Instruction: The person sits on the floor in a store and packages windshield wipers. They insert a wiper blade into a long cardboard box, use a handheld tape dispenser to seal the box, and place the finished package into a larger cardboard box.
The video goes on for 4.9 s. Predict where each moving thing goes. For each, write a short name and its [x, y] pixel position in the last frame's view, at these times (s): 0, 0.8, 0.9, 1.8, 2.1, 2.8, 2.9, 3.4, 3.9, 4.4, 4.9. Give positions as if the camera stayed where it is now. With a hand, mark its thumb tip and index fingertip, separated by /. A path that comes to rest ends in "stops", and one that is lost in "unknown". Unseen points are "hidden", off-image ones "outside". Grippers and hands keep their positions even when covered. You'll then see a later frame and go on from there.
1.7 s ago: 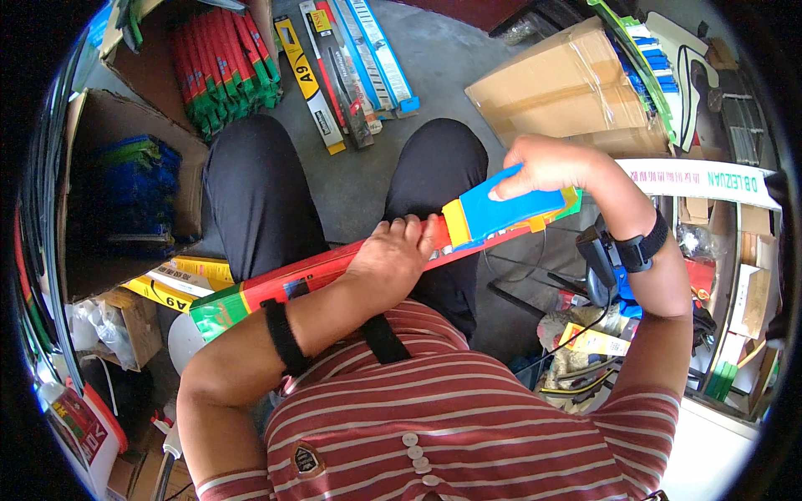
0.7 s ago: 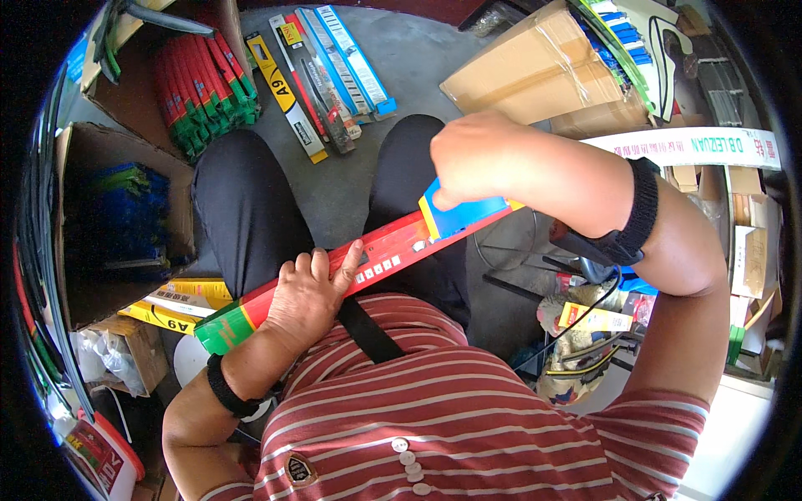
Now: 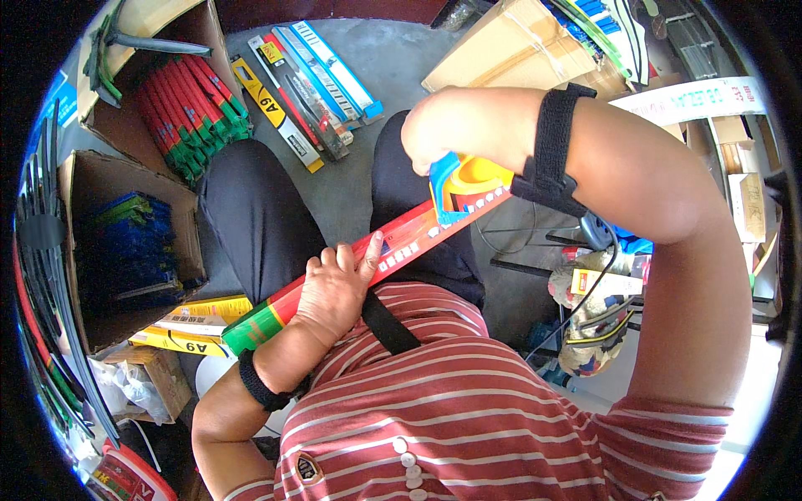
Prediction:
long red and green wiper box: [392, 245] [374, 242] [363, 245] [381, 240] [369, 242] [398, 228] [428, 209] stops
blue and orange tape dispenser: [462, 183] [531, 171] [528, 167] [526, 190] [510, 206] [492, 248] [500, 246] [495, 253] [498, 253] [530, 226] [578, 159]
left hand: [351, 278]/[376, 234] [430, 255]/[434, 201] [424, 245]/[434, 204] [231, 331]/[209, 272] [311, 261]/[300, 227] [143, 296]/[132, 288] [166, 260]/[155, 249] [452, 221]/[452, 234] [460, 215]/[457, 230] [419, 193]/[422, 198] [398, 192]/[397, 196]
right hand: [445, 164]/[430, 160] [550, 146]/[527, 146] [556, 151]/[533, 151] [560, 166]/[539, 174] [547, 189]/[522, 198] [522, 236]/[515, 239] [529, 240]/[527, 241] [522, 250]/[535, 243] [530, 244]/[528, 247] [565, 221]/[554, 212] [594, 147]/[602, 150]

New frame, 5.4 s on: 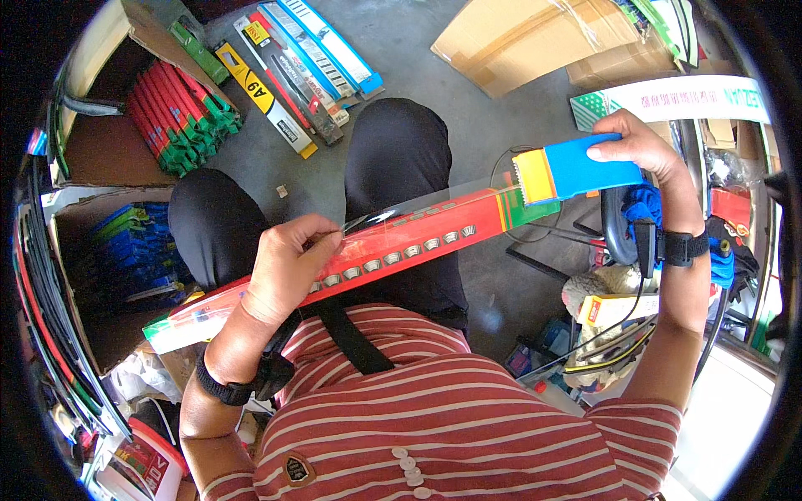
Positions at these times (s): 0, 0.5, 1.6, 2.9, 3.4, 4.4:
long red and green wiper box: [360, 253] [360, 253] [375, 249] [344, 248] [338, 249] [400, 227]
blue and orange tape dispenser: [574, 169] [573, 173] [587, 176] [601, 167] [624, 152] [634, 157]
left hand: [336, 238]/[336, 237] [338, 247]/[341, 234] [332, 251]/[331, 218] [425, 254]/[448, 195] [428, 255]/[452, 188] [489, 226]/[517, 176]
right hand: [589, 155]/[601, 157] [586, 159]/[594, 162] [574, 167]/[598, 168] [601, 170]/[616, 169] [616, 158]/[629, 149] [607, 167]/[626, 153]

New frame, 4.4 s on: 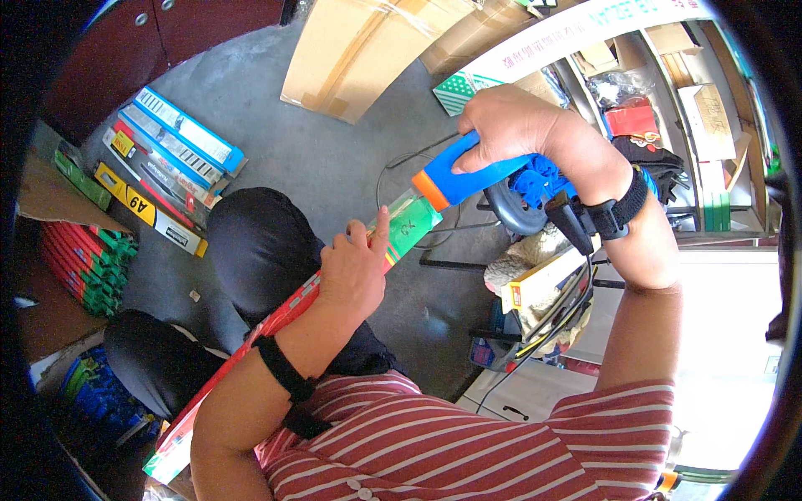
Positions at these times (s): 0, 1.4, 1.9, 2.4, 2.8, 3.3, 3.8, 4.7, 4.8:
long red and green wiper box: [291, 309] [271, 301] [376, 230] [278, 302] [375, 282] [318, 362] [329, 368] [332, 398] [331, 400]
blue and orange tape dispenser: [461, 175] hidden [598, 259] [578, 277] [586, 296] stops
left hand: [375, 268]/[381, 211] [364, 262]/[358, 200] [358, 264]/[345, 200] [357, 266]/[340, 212] [376, 298]/[354, 227] [383, 233]/[372, 207] [415, 208]/[414, 207] [433, 251]/[429, 243] [431, 255]/[427, 246]
right hand: [463, 167]/[483, 140] [509, 134]/[526, 124] [601, 258]/[604, 275] [578, 267]/[596, 273] [472, 225]/[445, 182] [481, 220]/[420, 184] [493, 232]/[432, 203] [504, 227]/[438, 223] [504, 227]/[438, 224]

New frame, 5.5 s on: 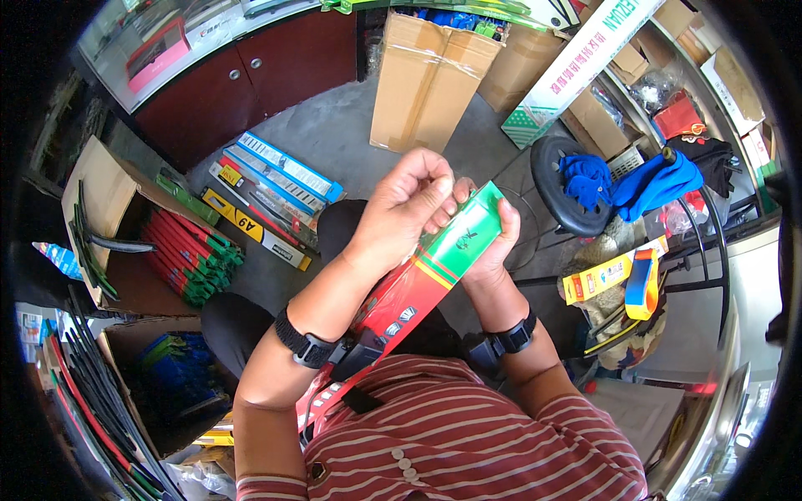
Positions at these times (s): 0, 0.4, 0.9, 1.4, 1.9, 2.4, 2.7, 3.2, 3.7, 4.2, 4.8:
long red and green wiper box: [388, 321] [381, 326] [378, 331] [379, 330] [374, 329] [374, 327] [373, 329] [375, 330] [380, 331] [380, 329] [367, 347]
left hand: [449, 183]/[449, 183] [405, 195]/[409, 177] [414, 215]/[438, 263] [419, 216]/[439, 264] [419, 213]/[425, 258] [418, 212]/[419, 264] [418, 214]/[419, 264] [432, 221]/[426, 260] [446, 233]/[442, 267] [459, 196]/[440, 225] [418, 280]/[384, 271]
right hand: [512, 199]/[466, 199] [514, 203]/[469, 203] [503, 203]/[456, 203] [500, 207]/[448, 206] [428, 267]/[461, 235] [449, 229]/[466, 213] [460, 215]/[472, 207] [466, 210]/[476, 206] [497, 200]/[464, 184] [500, 187]/[448, 184] [497, 186]/[440, 196]

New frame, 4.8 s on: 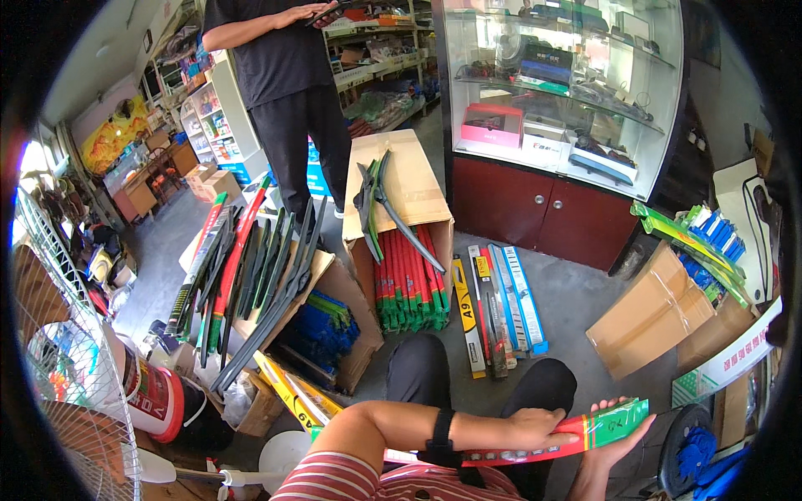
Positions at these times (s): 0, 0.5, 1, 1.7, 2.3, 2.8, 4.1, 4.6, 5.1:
long red and green wiper box: [501, 456] [508, 457] [526, 436] [537, 443] [523, 443] [525, 450] stops
left hand: [574, 441]/[554, 422] [597, 421]/[596, 384] [607, 397]/[624, 380] [600, 412]/[604, 409] [584, 417]/[588, 414] [592, 423]/[595, 421] stops
right hand: [655, 414]/[625, 400] [651, 412]/[626, 397] [640, 408]/[613, 384] [616, 421]/[601, 410] outside unknown

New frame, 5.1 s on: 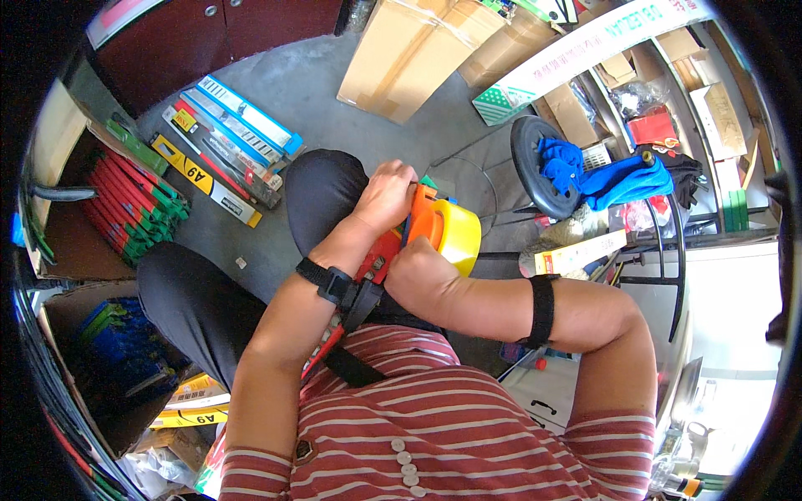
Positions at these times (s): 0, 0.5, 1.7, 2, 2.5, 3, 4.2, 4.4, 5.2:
long red and green wiper box: [368, 268] [363, 274] [358, 270] [358, 270] [350, 270] [352, 267] [349, 292] [350, 290] [343, 295]
blue and orange tape dispenser: [441, 230] [533, 236] [601, 278] stops
left hand: [409, 185]/[412, 182] [401, 182]/[402, 181] [398, 187]/[410, 178] [404, 184]/[414, 177] [402, 182]/[406, 180] [405, 186]/[408, 182] [393, 214]/[371, 169] [398, 209]/[372, 170] [393, 208]/[373, 179]
right hand: [405, 283]/[412, 280] [485, 263]/[489, 259] [596, 276]/[603, 284] [575, 250]/[584, 239] [408, 205]/[416, 175] [408, 208]/[417, 178] [406, 211]/[409, 198] [409, 207]/[414, 198] [424, 210]/[429, 200]

